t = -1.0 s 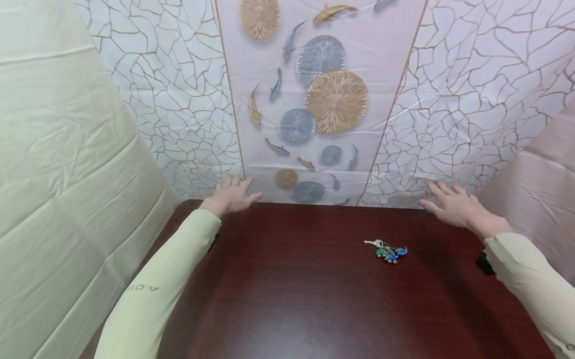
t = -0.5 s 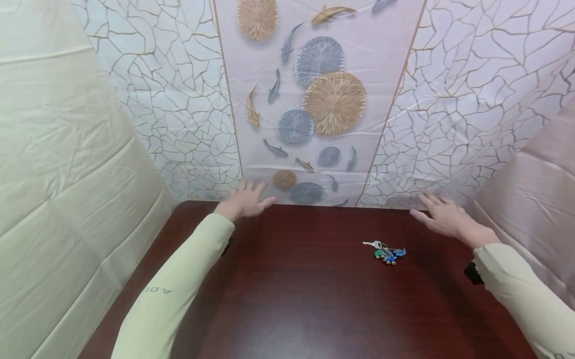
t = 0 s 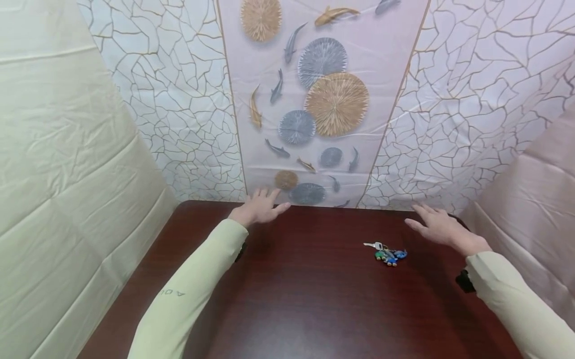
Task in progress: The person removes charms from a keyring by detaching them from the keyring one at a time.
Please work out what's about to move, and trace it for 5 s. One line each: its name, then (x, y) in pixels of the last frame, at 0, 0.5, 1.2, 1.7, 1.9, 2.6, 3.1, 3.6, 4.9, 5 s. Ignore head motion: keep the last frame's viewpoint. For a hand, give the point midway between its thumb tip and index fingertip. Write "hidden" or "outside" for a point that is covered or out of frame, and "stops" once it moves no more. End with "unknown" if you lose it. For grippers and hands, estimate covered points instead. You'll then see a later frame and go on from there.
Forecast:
left hand: (290, 195) (300, 200) (319, 211) (335, 221) (342, 226) (363, 244) (376, 252) (380, 254) (383, 245) (383, 244)
right hand: (413, 212) (406, 222) (397, 235) (392, 239) (390, 241) (388, 244) (390, 246) (389, 247) (386, 237) (386, 237)

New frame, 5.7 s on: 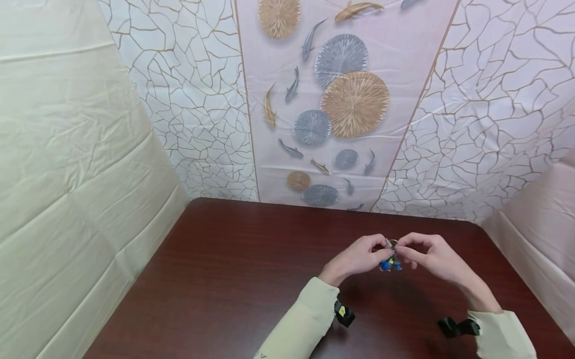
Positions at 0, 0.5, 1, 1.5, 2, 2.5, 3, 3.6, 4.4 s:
keyring with silver key and colorful charms: (393, 255) (392, 252) (389, 244) (389, 238) (384, 240) (374, 240) (370, 252) (368, 255) (361, 258)
small blue figure charm: hidden hidden hidden hidden hidden (360, 248) hidden hidden (347, 254)
left hand: (395, 252) (394, 247) (387, 240) (392, 240) (387, 241) (375, 244) (365, 249) (370, 250) (360, 252)
right hand: (401, 248) (399, 245) (394, 238) (393, 236) (390, 234) (387, 235) (383, 241) (379, 245) (378, 248)

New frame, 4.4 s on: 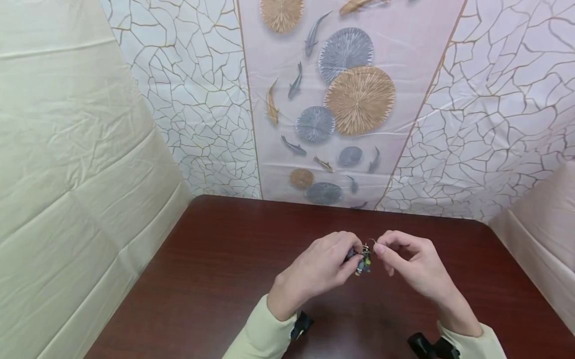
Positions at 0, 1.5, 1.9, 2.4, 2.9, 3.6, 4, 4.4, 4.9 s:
keyring with silver key and colorful charms: (365, 258) (354, 264) (355, 262) (358, 262) (360, 267) (361, 265) (363, 271) (366, 274) (364, 276)
small blue figure charm: (350, 254) (341, 244) (342, 245) (341, 245) (340, 249) (340, 255) stops
right hand: (383, 249) (366, 249) (367, 244) (370, 244) (371, 249) (372, 248) (378, 250) (379, 256) (376, 258)

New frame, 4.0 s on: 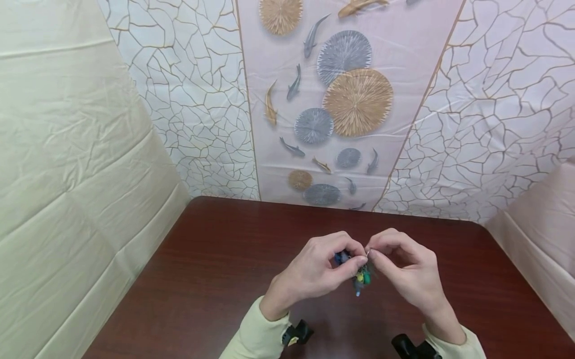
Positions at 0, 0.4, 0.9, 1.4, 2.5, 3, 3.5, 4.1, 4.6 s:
keyring with silver key and colorful charms: (362, 272) (365, 276) (363, 278) (358, 274) (353, 265) stops
small blue figure charm: (341, 258) (342, 256) (342, 256) (343, 251) (338, 246) (335, 245) hidden hidden hidden
left hand: (368, 259) (369, 260) (367, 258) (364, 252) (361, 245) stops
right hand: (376, 251) (377, 257) (374, 260) (372, 255) (359, 259) (360, 254) (362, 255) stops

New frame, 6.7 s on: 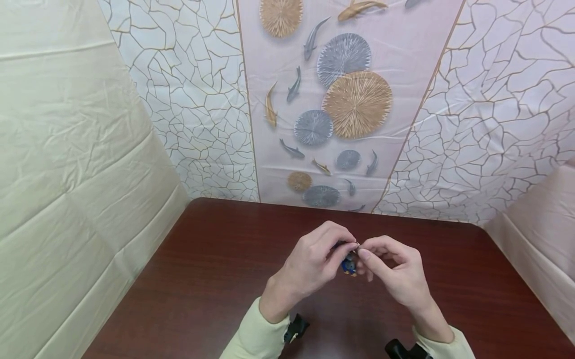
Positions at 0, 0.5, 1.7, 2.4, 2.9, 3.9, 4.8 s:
small blue figure charm: hidden (334, 244) (332, 241) (336, 242) (339, 248) (331, 246) (300, 246)
left hand: (359, 243) (357, 240) (353, 239) (354, 241) (349, 239) (339, 233) (306, 233)
right hand: (367, 252) (366, 250) (362, 254) (363, 252) (371, 250) (364, 245) (370, 238)

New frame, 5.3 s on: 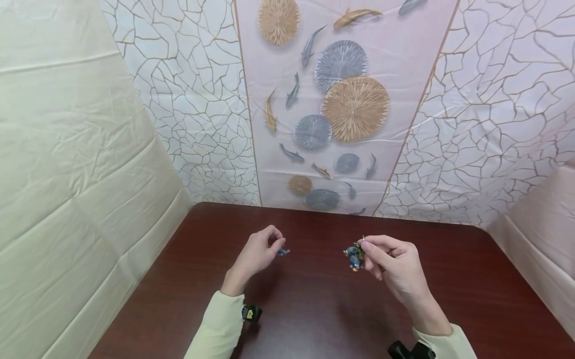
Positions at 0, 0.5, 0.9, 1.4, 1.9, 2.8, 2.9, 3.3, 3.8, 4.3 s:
keyring with silver key and colorful charms: (356, 256) (353, 259) (350, 264) (348, 269) (347, 268) (342, 266) (342, 266) (339, 267) (342, 265) (338, 259)
small blue figure charm: (282, 251) (268, 254) (259, 257) (257, 262) stops
left hand: (289, 240) (276, 242) (268, 245) (265, 251) (266, 248) (300, 238) (306, 239) (334, 253) (348, 269) (343, 262)
right hand: (366, 244) (365, 247) (361, 250) (356, 256) (357, 255) (354, 252) (353, 252) (351, 251) stops

